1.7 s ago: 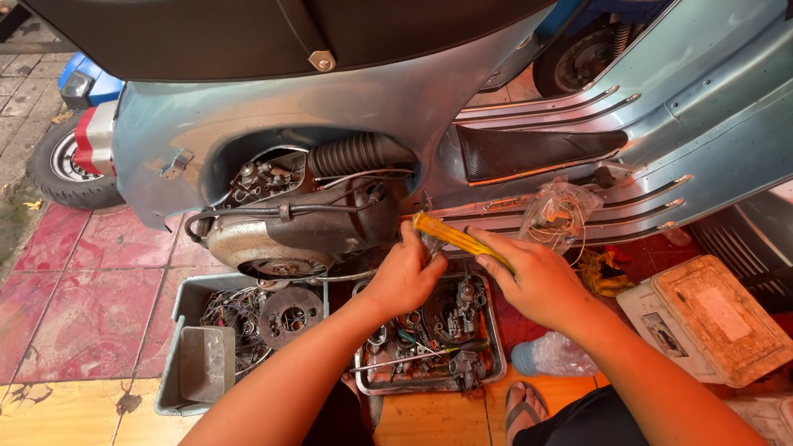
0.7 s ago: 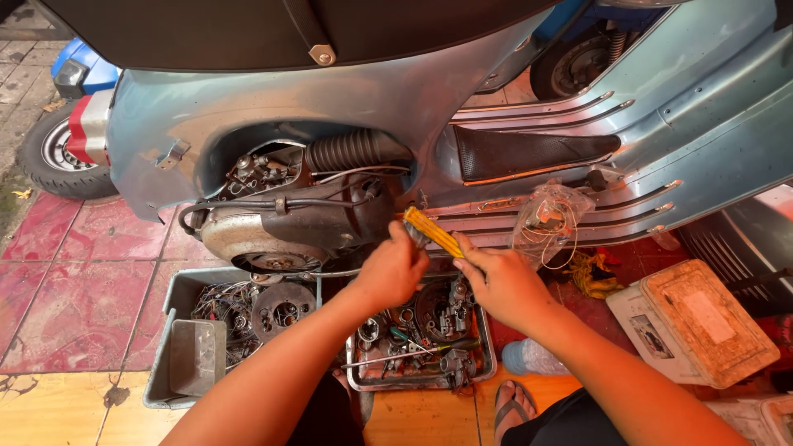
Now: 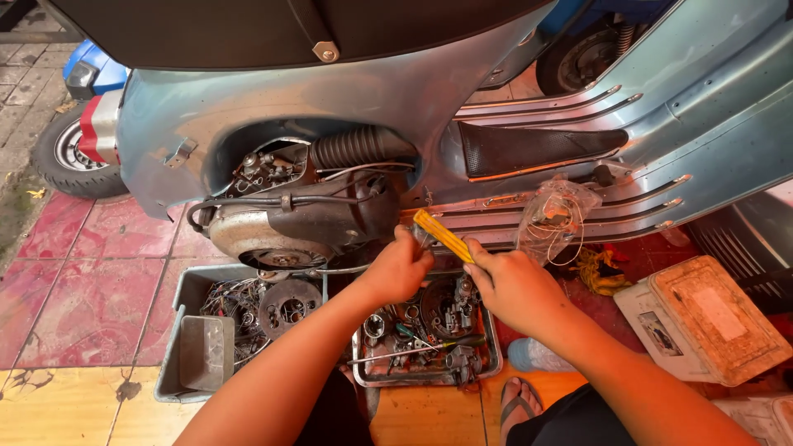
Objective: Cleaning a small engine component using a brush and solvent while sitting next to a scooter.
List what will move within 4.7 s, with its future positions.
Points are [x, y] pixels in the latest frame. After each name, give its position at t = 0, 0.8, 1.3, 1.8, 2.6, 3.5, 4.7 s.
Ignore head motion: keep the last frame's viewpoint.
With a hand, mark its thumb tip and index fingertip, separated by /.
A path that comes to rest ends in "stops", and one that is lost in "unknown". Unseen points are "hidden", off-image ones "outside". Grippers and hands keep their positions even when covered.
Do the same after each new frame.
yellow wire brush: [446, 238] [438, 238] [443, 235] [464, 230] [442, 233] [450, 231] [438, 235]
small gray metal engine part: [423, 238] [444, 260] [445, 254] [434, 237] [438, 248] stops
left hand: [440, 262]/[404, 235] [458, 283]/[429, 255] [456, 277]/[427, 249] [442, 256]/[426, 244] [450, 264]/[420, 234] [453, 273]/[430, 253] [454, 271]/[430, 247]
right hand: [476, 275]/[468, 259] [468, 272]/[463, 255] [467, 270]/[464, 246] [473, 248]/[470, 233] [460, 259]/[452, 243] [462, 257]/[457, 251] [453, 261]/[445, 251]

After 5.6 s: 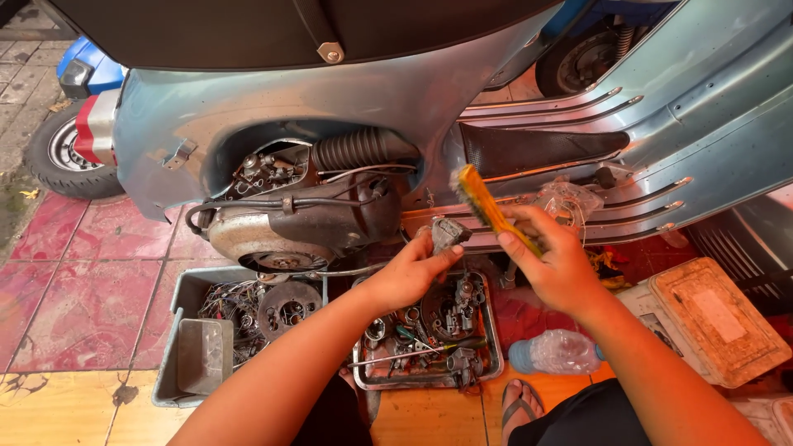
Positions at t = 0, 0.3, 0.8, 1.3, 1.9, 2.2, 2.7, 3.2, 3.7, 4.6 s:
yellow wire brush: [494, 216] [488, 215] [477, 226] [481, 237] [496, 238] [506, 232] [483, 240] [492, 239] [505, 231] [502, 203]
small gray metal engine part: [447, 234] [446, 229] [445, 234] [443, 237] [460, 244] [453, 231] [453, 247] [451, 243] [442, 238] [456, 247]
left hand: [460, 247]/[444, 273] [451, 231]/[454, 217] [460, 252]/[442, 215] [470, 257]/[454, 215] [497, 271]/[477, 233] [489, 257]/[471, 216] [490, 275]/[475, 241] [483, 263]/[465, 224] [468, 264]/[451, 218] [479, 257]/[463, 224]
right hand: [503, 234]/[496, 214] [496, 235]/[491, 211] [485, 241]/[475, 218] [498, 248]/[484, 242] [514, 248]/[503, 242] [521, 243]/[512, 241] [496, 261]/[491, 256] [504, 258]/[501, 257] [517, 241]/[515, 231] [471, 249]/[477, 247]

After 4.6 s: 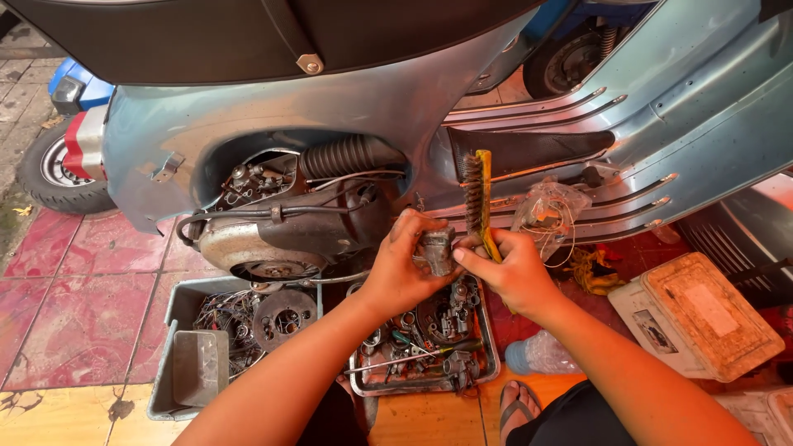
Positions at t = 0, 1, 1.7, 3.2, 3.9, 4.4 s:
yellow wire brush: [482, 206] [467, 212] [466, 215] [469, 214] [462, 244] [472, 221]
left hand: [462, 259]/[445, 228] [454, 261]/[442, 230] [461, 267]/[447, 230] [461, 265]/[443, 219] [402, 211]/[448, 239] [444, 266]/[450, 231]
right hand: [454, 252]/[460, 250] [456, 252]/[455, 248] [458, 249]/[457, 244] [481, 233]/[472, 232] [475, 254]/[469, 244] [484, 234]/[482, 224]

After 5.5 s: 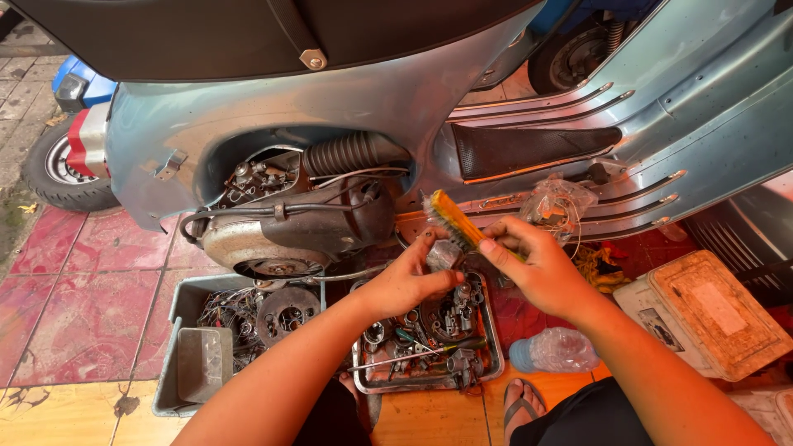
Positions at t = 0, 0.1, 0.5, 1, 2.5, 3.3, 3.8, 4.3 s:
yellow wire brush: [468, 229] [471, 224] [489, 228] [512, 203] [492, 208] [517, 199] [486, 212] [493, 213]
left hand: [458, 279]/[458, 247] [463, 278]/[461, 234] [455, 286]/[460, 250] [450, 282]/[455, 237] [458, 278]/[453, 228] [457, 283]/[455, 234] [449, 282]/[464, 235] [451, 281]/[463, 239]
right hand: [483, 239]/[476, 240] [486, 238]/[481, 240] [506, 235]/[513, 237] [525, 212]/[523, 227] [473, 245]/[471, 246] [496, 230]/[498, 233] [472, 251]/[467, 241] [487, 245]/[480, 239]

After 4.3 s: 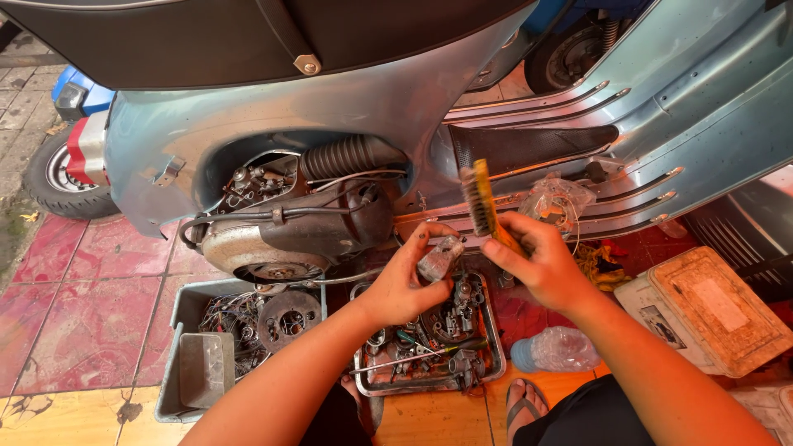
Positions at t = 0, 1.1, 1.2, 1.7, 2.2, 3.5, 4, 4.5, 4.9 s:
yellow wire brush: [488, 212] [471, 241] [472, 243] [483, 239] [476, 248] [479, 228] [486, 222] [486, 233] [496, 215]
small gray metal engine part: [440, 259] [428, 254] [427, 255] [421, 245] [434, 256] [424, 241] [424, 237] [425, 240] [430, 242]
left hand: [448, 280]/[459, 238] [447, 267]/[442, 227] [440, 268]/[440, 226] [439, 265]/[436, 224] [452, 277]/[444, 231] [429, 264]/[424, 221] [434, 262]/[427, 215] stops
right hand: [483, 243]/[476, 238] [477, 254]/[484, 259] [478, 252]/[484, 258] [483, 250]/[491, 257] [479, 256]/[484, 270] [481, 240]/[494, 252] [487, 237]/[497, 253] [488, 246]/[506, 249] [499, 232]/[528, 233]

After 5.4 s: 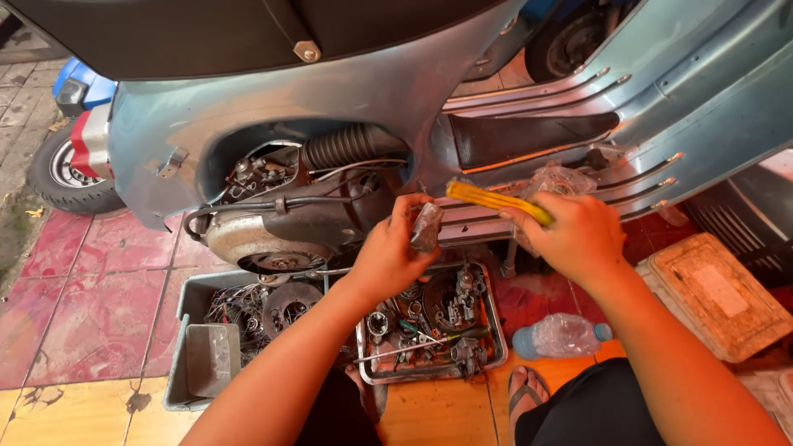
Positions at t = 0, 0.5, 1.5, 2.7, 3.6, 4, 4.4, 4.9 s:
yellow wire brush: [498, 202] [477, 211] [463, 226] [454, 247] [471, 215] [466, 231] [464, 226] [474, 208]
small gray metal engine part: [426, 228] [427, 236] [438, 251] [442, 268] [443, 231] [446, 246] [446, 246] [432, 234]
left hand: [435, 249]/[428, 205] [404, 205]/[433, 206] [435, 220]/[441, 225] [440, 239]/[458, 241] [434, 224]/[439, 211] [439, 232]/[440, 223] [442, 231]/[451, 221] [417, 209]/[433, 212]
right hand: [507, 214]/[532, 212] [480, 218]/[475, 217] [476, 254]/[467, 244] [473, 264]/[464, 249] [459, 237]/[457, 231] [467, 247]/[468, 245] [466, 246]/[470, 241] [465, 236]/[457, 222]

